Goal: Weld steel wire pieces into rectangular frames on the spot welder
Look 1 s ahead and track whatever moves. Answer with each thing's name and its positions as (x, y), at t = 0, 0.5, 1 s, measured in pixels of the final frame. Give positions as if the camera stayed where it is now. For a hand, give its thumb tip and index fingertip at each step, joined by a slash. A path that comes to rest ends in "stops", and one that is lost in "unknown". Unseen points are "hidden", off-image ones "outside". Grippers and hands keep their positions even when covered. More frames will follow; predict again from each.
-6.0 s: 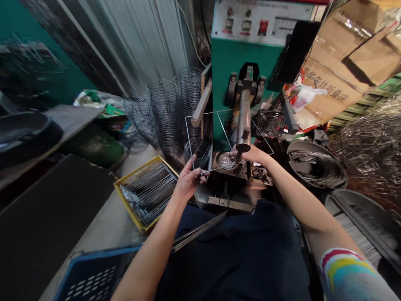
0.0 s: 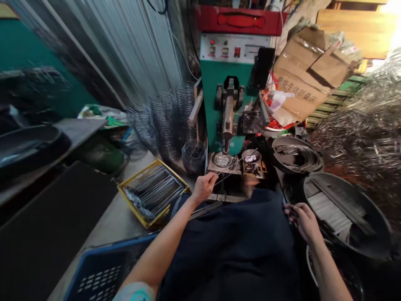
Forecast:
left hand: (217, 177)/(219, 180) (212, 178)/(214, 182) (213, 184)/(215, 187)
right hand: (292, 206)/(297, 209) (279, 204)/(276, 200) (275, 207)/(275, 203)

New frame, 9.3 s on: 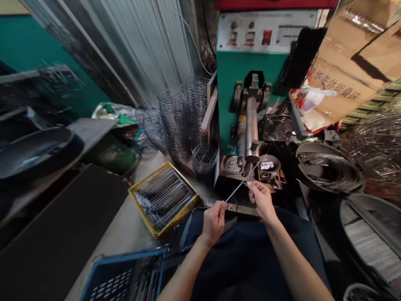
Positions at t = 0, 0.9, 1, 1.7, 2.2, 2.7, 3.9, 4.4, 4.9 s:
rectangular steel wire frame: (237, 187) (237, 185) (236, 185) (235, 182) (237, 181) (236, 177) (78, 245) (110, 215) hidden
small metal connector sleeve: (247, 183) (247, 181) (246, 180) (245, 177) (249, 176) (251, 173) hidden hidden hidden
left hand: (225, 206)/(227, 211) (225, 205)/(228, 209) (225, 204)/(228, 209) (225, 201)/(228, 206) (225, 196)/(227, 201) (226, 184)/(225, 191) (56, 282)/(80, 271) (106, 233)/(112, 230) (157, 223)/(158, 223)
right hand: (248, 183)/(249, 190) (248, 181)/(249, 186) (248, 181)/(249, 185) (247, 178)/(248, 182) (249, 177)/(252, 184) (251, 173)/(254, 180) (211, 251)/(217, 252) (200, 280)/(205, 283) (200, 274)/(205, 279)

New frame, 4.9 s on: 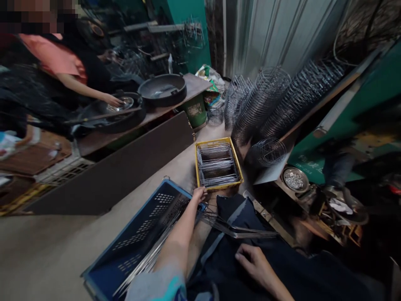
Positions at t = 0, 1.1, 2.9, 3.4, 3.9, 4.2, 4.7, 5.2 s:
rectangular steel wire frame: hidden (264, 237) (311, 233) (342, 249) outside (274, 248) (266, 242) (242, 231)
left hand: (209, 183)/(208, 183) (246, 232)/(237, 238) (291, 221)/(288, 220) unknown
right hand: (237, 254)/(239, 262) (311, 290)/(303, 283) outside outside outside (337, 297)/(328, 290) (244, 256)/(243, 240) (250, 243)/(248, 238)

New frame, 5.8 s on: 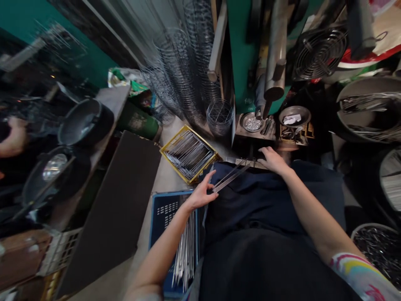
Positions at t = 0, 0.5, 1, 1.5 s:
rectangular steel wire frame: (229, 175) (232, 183) (230, 184) (227, 179)
left hand: (219, 197)/(216, 172) (220, 197)/(221, 178) (215, 191)/(215, 178) (215, 185)/(214, 192)
right hand: (260, 159)/(259, 152) (278, 166)/(278, 162) (281, 169)/(281, 164) (271, 175)/(270, 170)

